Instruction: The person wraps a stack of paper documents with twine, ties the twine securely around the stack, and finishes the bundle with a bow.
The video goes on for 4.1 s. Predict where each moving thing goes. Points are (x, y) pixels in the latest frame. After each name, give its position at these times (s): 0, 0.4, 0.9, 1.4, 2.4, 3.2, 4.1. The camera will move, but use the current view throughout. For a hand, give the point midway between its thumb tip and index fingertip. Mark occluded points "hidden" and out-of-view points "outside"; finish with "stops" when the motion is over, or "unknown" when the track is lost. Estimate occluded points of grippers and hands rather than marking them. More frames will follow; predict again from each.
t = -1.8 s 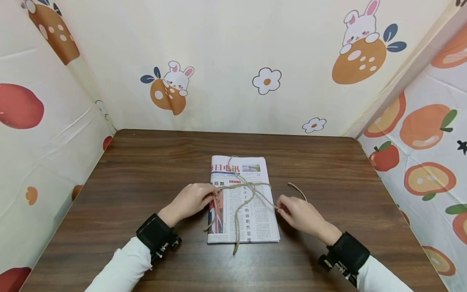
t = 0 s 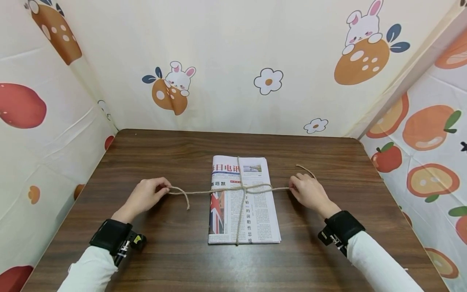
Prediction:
left hand: (167, 191) (167, 187) (208, 192) (206, 195) (199, 197) (221, 182) (226, 184)
right hand: (294, 189) (285, 190) (260, 196) (259, 195) (266, 189) (268, 182) (264, 174)

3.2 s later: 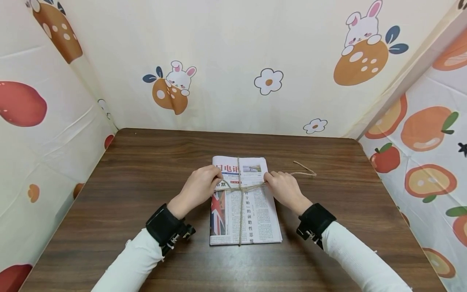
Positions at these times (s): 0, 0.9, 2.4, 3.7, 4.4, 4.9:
left hand: (221, 181) (226, 183) (190, 157) (253, 155) (230, 174) (224, 181)
right hand: (267, 182) (264, 174) (251, 191) (255, 195) (257, 190) (258, 185)

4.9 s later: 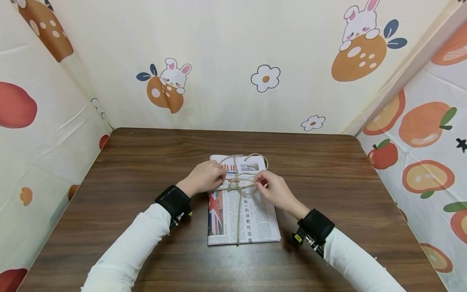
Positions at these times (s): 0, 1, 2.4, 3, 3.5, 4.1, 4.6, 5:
left hand: (221, 180) (199, 203) (234, 185) (229, 181) stops
right hand: (256, 184) (250, 177) (244, 173) (243, 173) (242, 177) (240, 178) (241, 182) (242, 186)

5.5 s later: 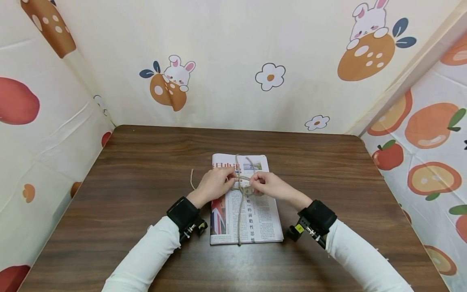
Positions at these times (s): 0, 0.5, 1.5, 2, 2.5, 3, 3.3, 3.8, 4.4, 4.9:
left hand: (235, 180) (235, 181) (228, 190) (221, 192) (218, 189) (202, 186) (191, 188) (180, 192) (175, 196) (183, 196)
right hand: (251, 186) (261, 184) (270, 177) (273, 176) (274, 178) (278, 178) (280, 178) (288, 183) (291, 186) (285, 187)

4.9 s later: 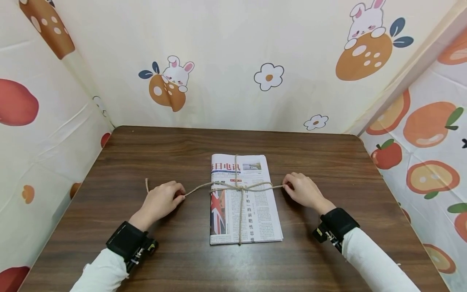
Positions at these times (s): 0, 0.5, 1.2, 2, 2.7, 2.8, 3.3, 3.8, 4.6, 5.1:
left hand: (183, 197) (217, 184) (228, 186) (225, 180) (232, 183) (232, 184) (232, 186) (232, 187) (234, 186) (234, 182)
right hand: (285, 187) (264, 192) (263, 189) (276, 176) (261, 164) (259, 161) (254, 161) (243, 162) (242, 173) (241, 183)

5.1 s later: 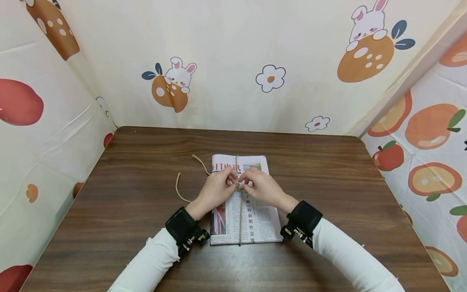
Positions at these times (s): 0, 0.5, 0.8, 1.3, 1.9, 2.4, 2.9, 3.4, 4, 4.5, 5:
left hand: (235, 183) (233, 185) (227, 188) (231, 185) (225, 178) (215, 175) (200, 166) (190, 176) (212, 215) (232, 222) (227, 184)
right hand: (242, 184) (241, 186) (243, 186) (241, 184) (245, 184) (246, 184) (246, 181) (246, 180) (245, 175) (240, 174) (240, 175)

